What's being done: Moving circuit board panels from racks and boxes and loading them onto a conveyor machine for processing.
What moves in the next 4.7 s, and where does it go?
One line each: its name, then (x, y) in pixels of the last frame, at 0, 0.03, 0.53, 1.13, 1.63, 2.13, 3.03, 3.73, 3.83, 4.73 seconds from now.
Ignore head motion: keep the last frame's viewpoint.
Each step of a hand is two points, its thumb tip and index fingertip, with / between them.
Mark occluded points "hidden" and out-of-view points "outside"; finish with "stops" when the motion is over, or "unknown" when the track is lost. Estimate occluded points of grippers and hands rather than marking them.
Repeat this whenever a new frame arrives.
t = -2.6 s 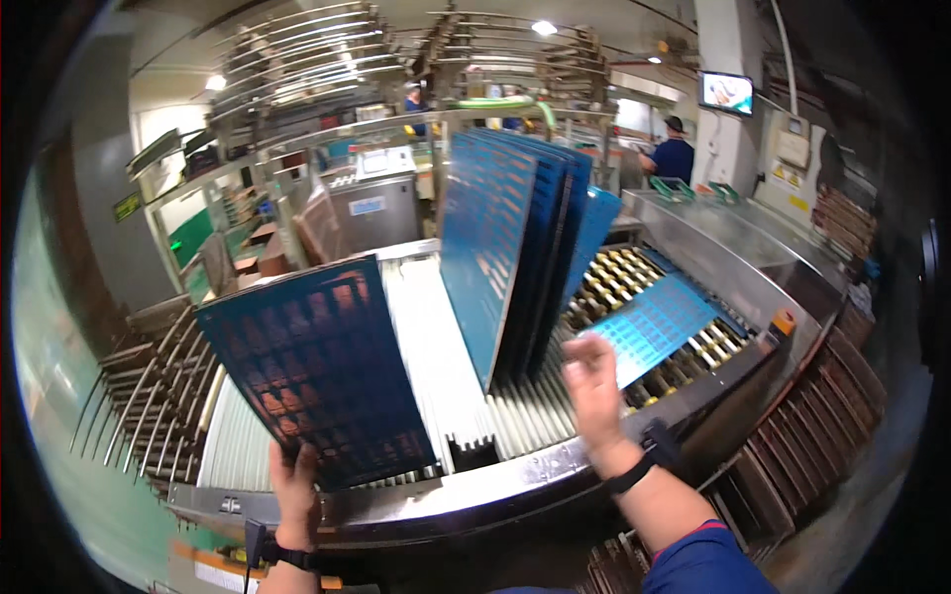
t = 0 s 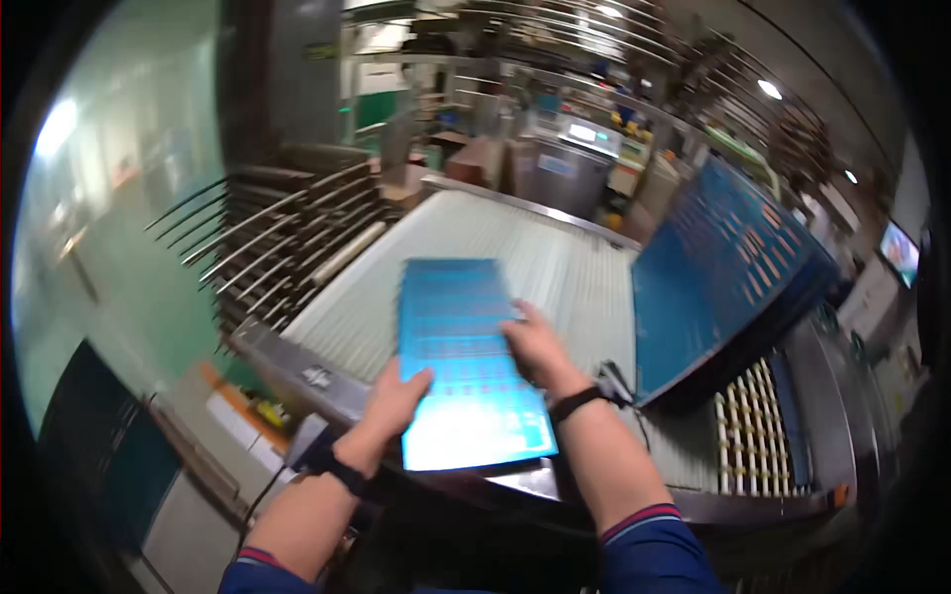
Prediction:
stack of blue circuit board panels: (464, 361) (462, 367) (438, 360) (424, 354) (440, 364) (463, 354) (485, 254) (451, 291) (396, 343) (327, 384)
blue circuit board panel: hidden hidden (781, 271) (719, 267) (839, 292) (721, 296) (493, 245) (452, 291) (397, 342) hidden
left hand: (427, 363)/(430, 366) (422, 369)/(424, 366) (391, 370)/(393, 357) (388, 370)/(372, 363) (402, 374)/(398, 363) (419, 366)/(421, 360) (378, 343)/(375, 308) (398, 391)/(388, 363) (380, 408)/(380, 375) (303, 402)/(316, 389)
right hand: (503, 332)/(510, 307) (500, 333)/(509, 305) (788, 334)/(791, 328) (697, 293)/(692, 302) (841, 320)/(842, 309) (800, 384)/(795, 360) (522, 374)/(536, 341) (509, 356)/(506, 341) (475, 352)/(466, 338) (721, 384)/(749, 353)

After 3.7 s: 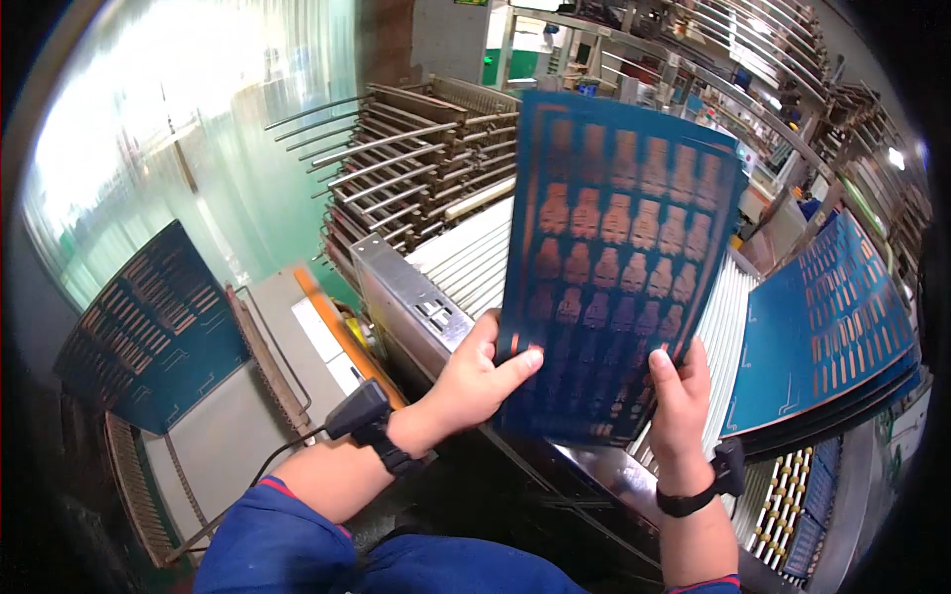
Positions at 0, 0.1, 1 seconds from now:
stack of blue circuit board panels: (612, 267) (540, 303) (439, 321)
blue circuit board panel: (612, 267) (541, 303) hidden
left hand: (528, 353)/(524, 320) (505, 365)/(510, 331) (410, 333)/(425, 324)
right hand: (648, 351)/(647, 334) (617, 337)/(610, 319) (802, 448)/(834, 428)

